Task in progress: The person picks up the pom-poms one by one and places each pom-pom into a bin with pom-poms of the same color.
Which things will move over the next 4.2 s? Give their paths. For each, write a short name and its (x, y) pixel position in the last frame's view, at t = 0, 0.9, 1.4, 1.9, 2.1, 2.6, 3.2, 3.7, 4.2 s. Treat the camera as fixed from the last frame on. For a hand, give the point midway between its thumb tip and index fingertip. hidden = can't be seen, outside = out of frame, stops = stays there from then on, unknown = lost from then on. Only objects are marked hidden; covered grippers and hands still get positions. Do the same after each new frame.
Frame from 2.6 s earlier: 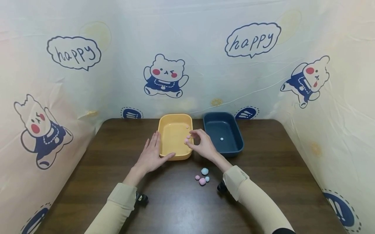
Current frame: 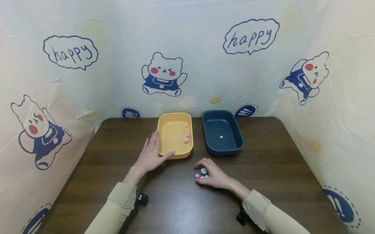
small pink pom-pom: (197, 175) (197, 175) (197, 173) (197, 171) (198, 167) (198, 161) (196, 155) (192, 150) (189, 146)
right hand: (190, 174) (191, 176) (191, 174) (191, 171) (191, 168) (191, 162) (189, 156) (185, 151) (182, 146)

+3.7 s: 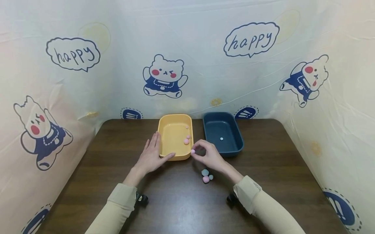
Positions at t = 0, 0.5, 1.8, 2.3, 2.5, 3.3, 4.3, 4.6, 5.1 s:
small pink pom-pom: (193, 151) (189, 147) (183, 135) (184, 133) (164, 138) stops
right hand: (186, 153) (183, 148) (176, 137) (175, 135) (177, 134) (184, 140) (191, 159) (194, 164) (199, 173)

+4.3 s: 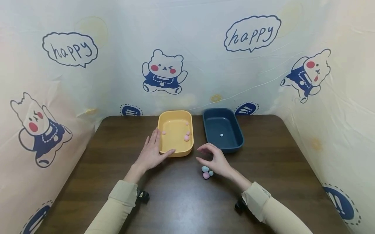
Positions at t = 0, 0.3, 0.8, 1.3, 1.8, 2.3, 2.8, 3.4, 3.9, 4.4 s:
right hand: (191, 156) (194, 160) (199, 169) (199, 173) (199, 175) (198, 178) (197, 178) (198, 175) (198, 172) (197, 169)

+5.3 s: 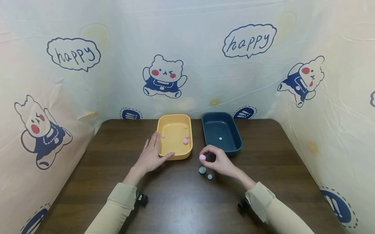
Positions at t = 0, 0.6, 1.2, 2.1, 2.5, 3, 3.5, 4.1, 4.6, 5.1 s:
large pink pom-pom: (202, 157) (198, 151) (194, 147) (188, 138) (186, 136) (183, 134) (181, 152) stops
right hand: (195, 159) (190, 151) (187, 147) (181, 139) (178, 137) (175, 136) (178, 136) (196, 139) (212, 140) (224, 139)

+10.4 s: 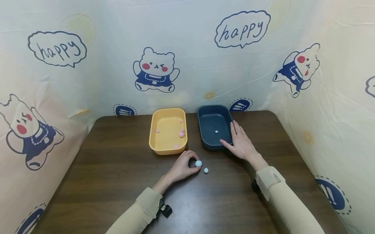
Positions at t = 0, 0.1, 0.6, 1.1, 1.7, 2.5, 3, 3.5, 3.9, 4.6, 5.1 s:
large light blue pom-pom: (198, 163) (198, 163) (199, 161) (201, 157) (202, 149) (206, 139) (210, 134) (211, 132) (212, 128) (210, 126) (210, 134)
left hand: (194, 164) (194, 164) (195, 163) (197, 158) (198, 150) (202, 139) (206, 135) (208, 132) (208, 128) stops

